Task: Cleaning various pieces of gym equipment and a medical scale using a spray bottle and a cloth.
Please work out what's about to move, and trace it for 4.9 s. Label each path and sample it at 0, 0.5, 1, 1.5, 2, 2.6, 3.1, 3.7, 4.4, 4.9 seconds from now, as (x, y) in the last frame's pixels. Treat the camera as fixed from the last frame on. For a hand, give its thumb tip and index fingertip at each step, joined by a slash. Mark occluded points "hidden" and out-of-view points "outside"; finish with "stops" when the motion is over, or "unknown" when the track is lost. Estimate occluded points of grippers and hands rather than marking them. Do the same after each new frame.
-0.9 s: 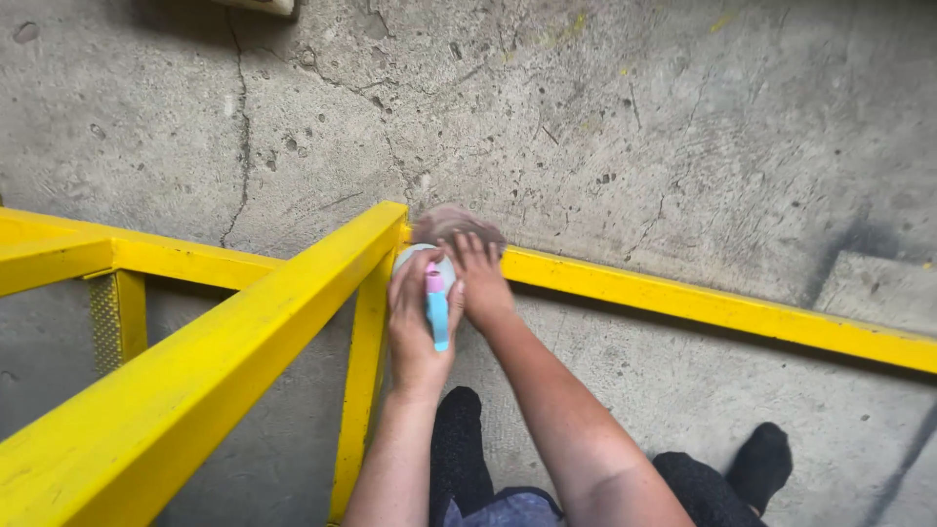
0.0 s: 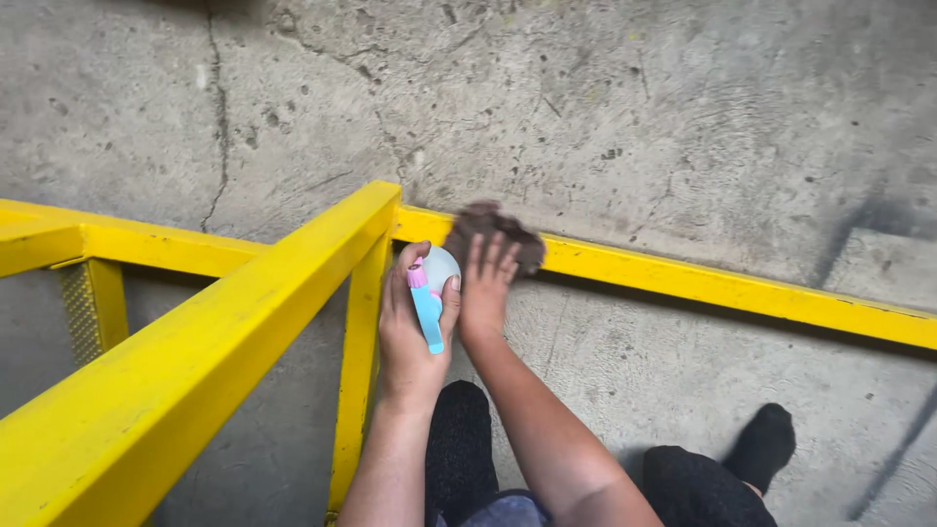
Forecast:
spray bottle with blue and pink trigger head: (430, 290) (560, 316) outside outside outside outside outside hidden hidden hidden
gray-brown cleaning cloth: (493, 239) (569, 266) (930, 329) outside (906, 395) outside outside hidden hidden hidden
left hand: (454, 281)/(423, 245) (592, 324)/(581, 281) outside outside outside outside outside unknown
right hand: (462, 277)/(481, 233) (578, 301)/(557, 268) (918, 365)/(924, 326) outside (916, 412)/(904, 377) outside outside unknown

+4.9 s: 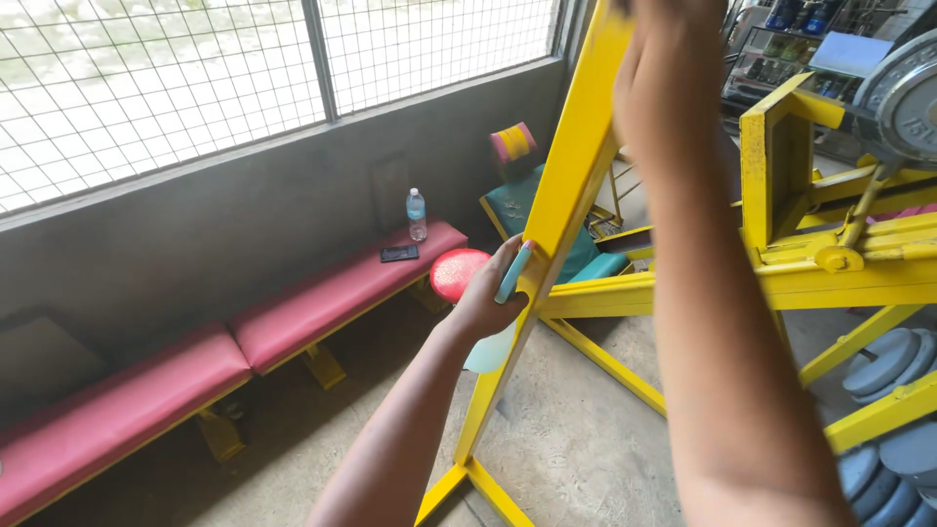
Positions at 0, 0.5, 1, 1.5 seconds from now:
gray-brown cleaning cloth: (625, 7) (567, 141) (631, 93) (619, 152)
right hand: (642, 25)/outside (556, 208)/(533, 161) (610, 155)/(606, 96) (610, 180)/(624, 143)

